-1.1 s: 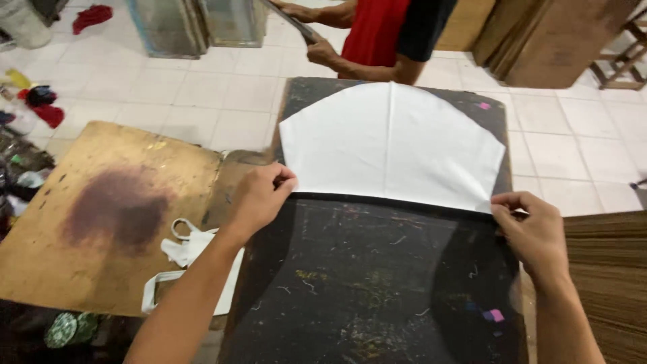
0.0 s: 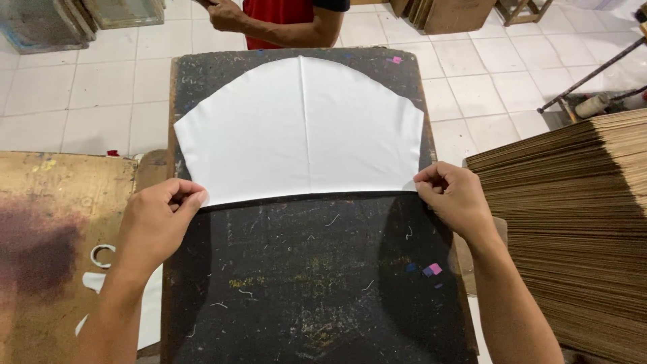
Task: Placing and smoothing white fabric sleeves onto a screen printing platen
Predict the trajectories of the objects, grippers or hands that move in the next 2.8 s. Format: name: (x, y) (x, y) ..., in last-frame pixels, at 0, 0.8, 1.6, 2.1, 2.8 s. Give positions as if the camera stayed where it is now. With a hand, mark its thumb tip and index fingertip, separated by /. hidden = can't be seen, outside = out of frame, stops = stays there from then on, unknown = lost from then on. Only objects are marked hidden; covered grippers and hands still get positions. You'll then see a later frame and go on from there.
left hand: (201, 196)/(203, 197) (199, 193)/(194, 199) (296, 192)/(285, 199) (291, 230)/(287, 183) (318, 150)/(313, 111)
right hand: (423, 186)/(416, 187) (420, 182)/(416, 178) (326, 192)/(321, 195) (310, 243)/(296, 200) (342, 173)/(326, 137)

